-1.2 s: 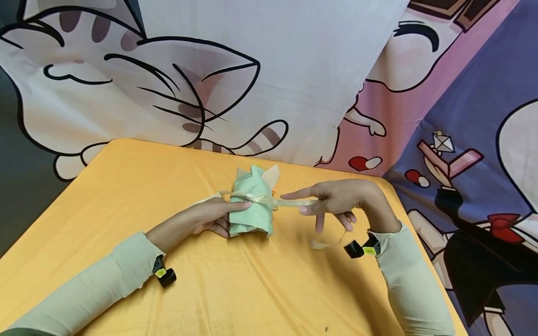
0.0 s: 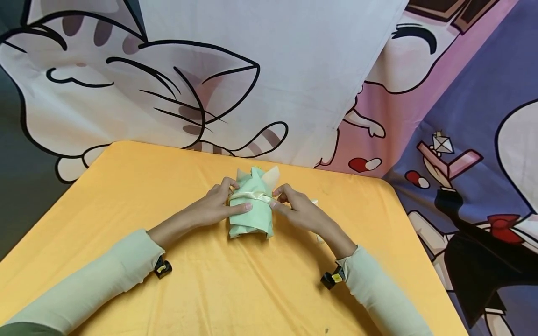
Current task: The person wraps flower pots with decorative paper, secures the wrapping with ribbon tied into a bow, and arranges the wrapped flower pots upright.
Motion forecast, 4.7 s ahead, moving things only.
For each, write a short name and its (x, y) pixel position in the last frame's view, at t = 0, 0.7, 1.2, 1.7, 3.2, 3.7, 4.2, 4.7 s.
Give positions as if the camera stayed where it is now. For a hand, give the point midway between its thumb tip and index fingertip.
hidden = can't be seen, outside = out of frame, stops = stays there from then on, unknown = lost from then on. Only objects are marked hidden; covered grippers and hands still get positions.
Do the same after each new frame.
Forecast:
cream satin ribbon: (256, 196) (255, 195) (256, 195) (255, 195) (253, 195) (244, 194) (242, 193) (245, 186)
left hand: (243, 196) (233, 207) (222, 205) (218, 206) (224, 200) (231, 194) (229, 187) (241, 185)
right hand: (273, 200) (284, 209) (290, 214) (290, 214) (293, 190) (250, 195) stops

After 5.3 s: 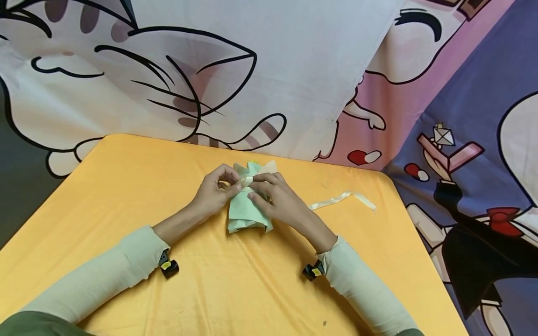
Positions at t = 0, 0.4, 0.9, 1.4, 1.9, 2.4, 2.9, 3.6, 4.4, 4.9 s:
right hand: (247, 192) (247, 192) (253, 185) (343, 191) (350, 188) (303, 164) (259, 168) (251, 177) (245, 188) (245, 188)

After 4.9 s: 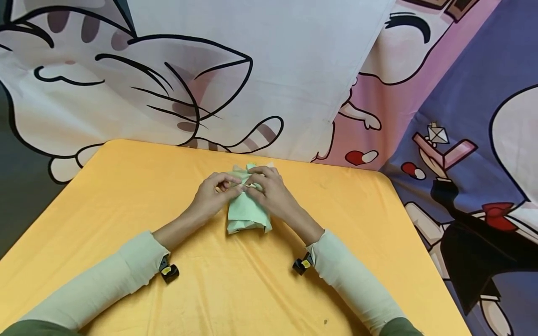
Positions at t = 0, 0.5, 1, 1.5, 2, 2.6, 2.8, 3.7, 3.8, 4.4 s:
cream satin ribbon: (246, 185) (237, 188) (236, 188) (236, 189) (235, 189) (236, 188) (236, 189) (234, 185) (234, 189) (246, 206)
left hand: (239, 185) (235, 174) (219, 180) (188, 181) (188, 174) (227, 176) (215, 169) (180, 163) (191, 172) (252, 192)

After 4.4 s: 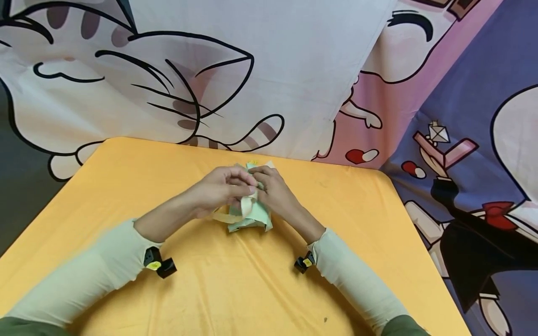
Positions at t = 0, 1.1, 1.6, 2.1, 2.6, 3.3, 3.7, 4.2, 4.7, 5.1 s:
left hand: (253, 190) (240, 245) (267, 255) (245, 182) (251, 183) (244, 178) (247, 181) (249, 182) (247, 185) (248, 187)

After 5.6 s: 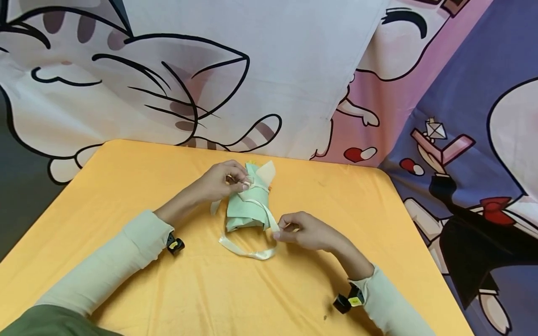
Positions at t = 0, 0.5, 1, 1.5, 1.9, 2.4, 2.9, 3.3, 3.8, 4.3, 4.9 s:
cream satin ribbon: (254, 201) (255, 198) (255, 194) (259, 193) (253, 189) (253, 188) (252, 186) (251, 184) stops
right hand: (278, 238) (312, 239) (322, 237) (277, 185) (254, 187) (257, 187) (255, 184) (253, 186) (253, 184) (256, 192) (251, 183)

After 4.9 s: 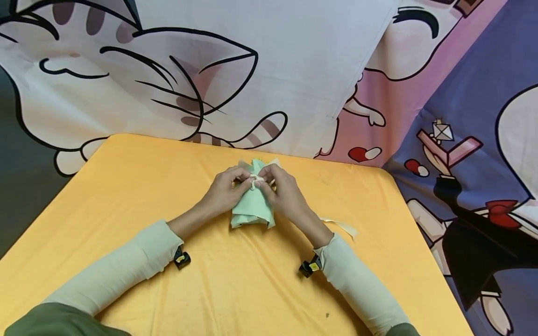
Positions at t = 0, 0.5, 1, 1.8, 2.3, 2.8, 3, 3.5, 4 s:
left hand: (253, 182) (254, 183) (251, 181) (250, 181) (249, 177) (242, 176) (238, 179) (236, 182) (236, 184)
right hand: (256, 180) (257, 177) (255, 177) (261, 179) (267, 181) (279, 184) (283, 188) (284, 192) (284, 194)

